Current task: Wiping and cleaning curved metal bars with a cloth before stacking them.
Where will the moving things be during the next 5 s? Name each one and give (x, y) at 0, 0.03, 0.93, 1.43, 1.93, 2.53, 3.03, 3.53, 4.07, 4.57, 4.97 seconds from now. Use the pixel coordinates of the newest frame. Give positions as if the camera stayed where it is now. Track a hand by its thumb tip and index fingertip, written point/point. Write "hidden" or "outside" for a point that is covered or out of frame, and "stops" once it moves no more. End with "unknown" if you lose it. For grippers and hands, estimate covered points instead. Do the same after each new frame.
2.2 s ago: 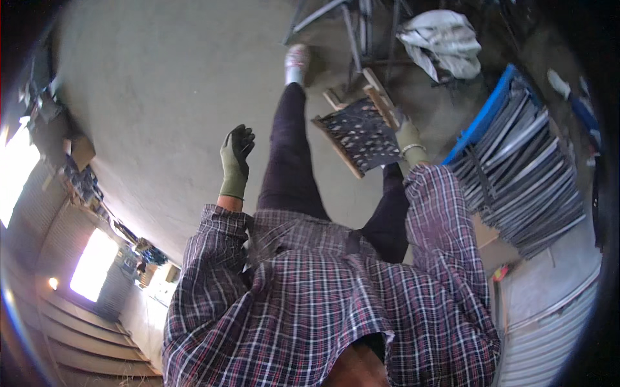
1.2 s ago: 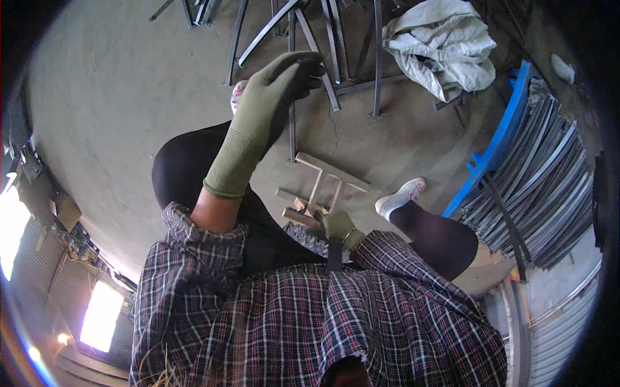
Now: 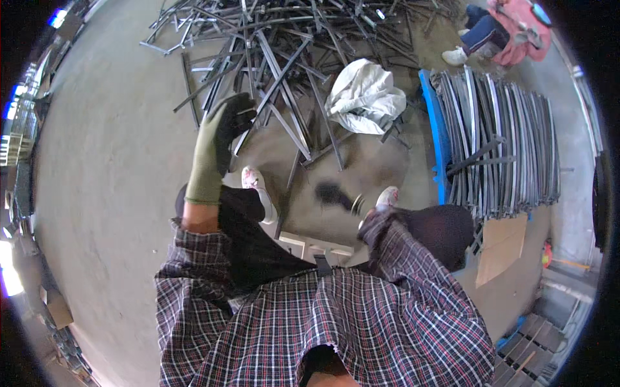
large white cloth: (365, 98) (365, 98) (382, 124) (378, 123) (375, 157) (339, 174) (342, 174) (349, 144) (400, 92) (462, 80) (445, 93)
curved metal bar: (325, 116) (325, 116) (325, 116) (334, 123) (343, 131) (349, 118) (352, 123) (343, 100) (294, 41) (399, 97) (381, 103)
left hand: (235, 110)/(251, 103) (236, 106)/(252, 99) (311, 191)/(310, 165) (315, 197)/(310, 176) (312, 168)/(307, 155) (328, 107)/(322, 111) (302, 101)/(298, 100) (309, 102)/(323, 96) (269, 70)/(266, 53) (354, 133)/(347, 120) (330, 146)/(317, 133)
right hand: (319, 209)/(314, 202) (333, 188)/(330, 181) (377, 129)/(389, 120) (357, 137)/(368, 131) (358, 128)/(366, 128) (293, 159)/(303, 158) (319, 147)/(303, 156) (326, 167)/(309, 167) (423, 116)/(413, 98) (476, 100)/(496, 78) (465, 96)/(471, 85)

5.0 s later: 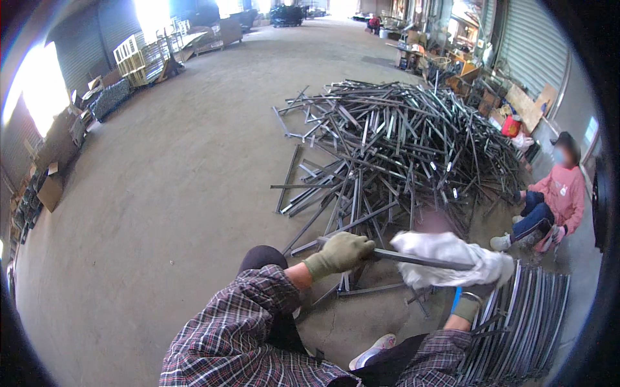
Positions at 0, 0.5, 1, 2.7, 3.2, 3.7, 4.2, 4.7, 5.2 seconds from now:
large white cloth: (453, 261) (451, 255) (457, 266) (446, 266) (452, 266) (372, 272) (403, 282) (436, 266) (473, 256)
curved metal bar: (407, 258) (390, 260) (403, 277) (402, 276) (401, 281) (418, 243) (363, 248) (358, 250) (353, 205)
left hand: (371, 259)/(367, 249) (357, 262)/(356, 254) (349, 277)/(343, 273) (350, 276)/(352, 269) (351, 277)/(354, 269) (360, 295)/(367, 289) (360, 253)/(368, 239) (333, 247)/(322, 241) (321, 226)/(315, 229)
right hand: (459, 257)/(466, 251) (433, 255)/(427, 236) (463, 261)/(471, 250) (480, 262)/(476, 269) (482, 269)/(481, 267) (391, 281)/(387, 271) (385, 279)/(387, 272) (439, 275)/(450, 264) (501, 279)/(503, 269)

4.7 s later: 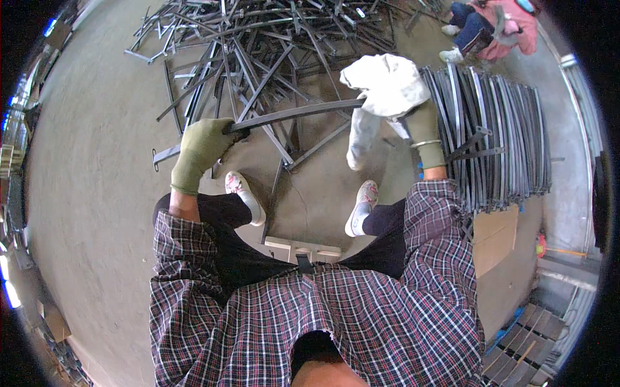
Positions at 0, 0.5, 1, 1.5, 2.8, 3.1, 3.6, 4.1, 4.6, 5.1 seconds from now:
large white cloth: (385, 92) (425, 69) (350, 75) (342, 93) (390, 78) (383, 93) (352, 84) (336, 82) (304, 100) (310, 181)
curved metal bar: (281, 115) (249, 71) (349, 77) (358, 92) (329, 115) (274, 66) (222, 128) stops
left hand: (244, 133)/(230, 134) (217, 120)/(216, 126) (321, 120)/(312, 119) (315, 133)/(309, 125) (291, 137)/(286, 128) (266, 97)/(255, 87) (246, 45)/(258, 41) (131, 3)/outside (60, 65)/(65, 60) (98, 191)/(99, 184)
right hand: (395, 101)/(402, 84) (474, 91)/(471, 80) (348, 89)/(337, 80) (352, 100)/(343, 89) (407, 82)/(403, 67) (414, 95)/(390, 85) (386, 93)/(380, 74) (477, 95)/(476, 83) (516, 122)/(515, 109) (485, 214)/(489, 200)

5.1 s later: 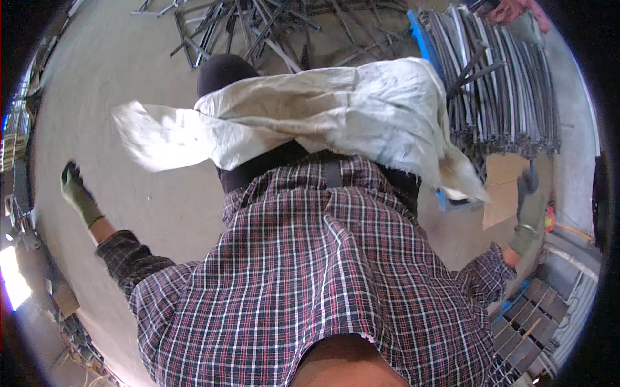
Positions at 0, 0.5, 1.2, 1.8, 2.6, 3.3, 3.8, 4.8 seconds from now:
large white cloth: (315, 111) (306, 93) (344, 103) (348, 103) (368, 104) (366, 102) (380, 122) (227, 151)
left hand: (70, 168)/(71, 160) (319, 138)/(330, 121) (310, 119)/(312, 104) (324, 157)/(321, 119) (323, 173)/(329, 151) (333, 172)/(326, 146) (318, 232)/(317, 209) (66, 119)/(85, 112)
right hand: (518, 176)/(524, 162) (382, 137)/(375, 124) (398, 117)/(402, 105) (366, 141)/(381, 115) (373, 165)/(367, 125) (372, 166)/(378, 140) (396, 215)/(358, 196) (516, 144)/(511, 128)

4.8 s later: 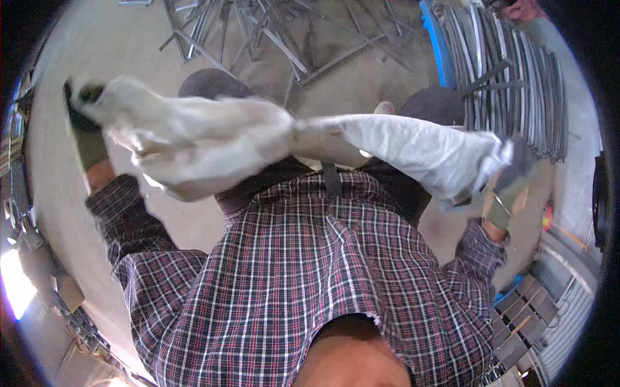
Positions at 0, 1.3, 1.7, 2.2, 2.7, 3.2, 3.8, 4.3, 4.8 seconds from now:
large white cloth: (223, 140) (132, 51) (238, 4) (261, 63) (254, 50) (240, 43) (320, 24) (396, 37) (345, 108)
narrow white cloth strip: (426, 150) (456, 5) hidden outside hidden outside stops
curved metal bar: (208, 57) (208, 57) (208, 57) (208, 57) (208, 57) (208, 57) (208, 57) (208, 57) (201, 94)
right hand: (515, 144)/(510, 129) outside unknown

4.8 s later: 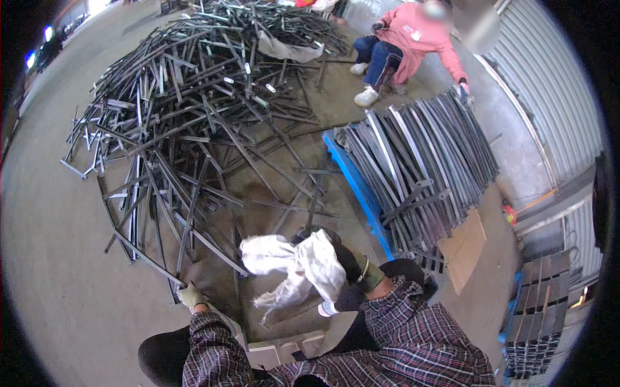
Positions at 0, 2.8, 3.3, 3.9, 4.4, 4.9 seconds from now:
large white cloth: (295, 266) (281, 246) (238, 225) (265, 192) (347, 142) (305, 152)
curved metal bar: (165, 274) (300, 311) (350, 305) (269, 282) (177, 256) (317, 275)
left hand: (187, 282)/(182, 288) (211, 249)/(215, 236) (247, 259)/(241, 240) (218, 250)/(213, 236) (167, 247)/(177, 239) (250, 276)/(245, 253)
right hand: (309, 265)/(302, 250) (281, 213)/(269, 196) (256, 233)/(241, 222) (312, 163)/(295, 156) (384, 130)/(360, 118) (325, 141)/(323, 130)

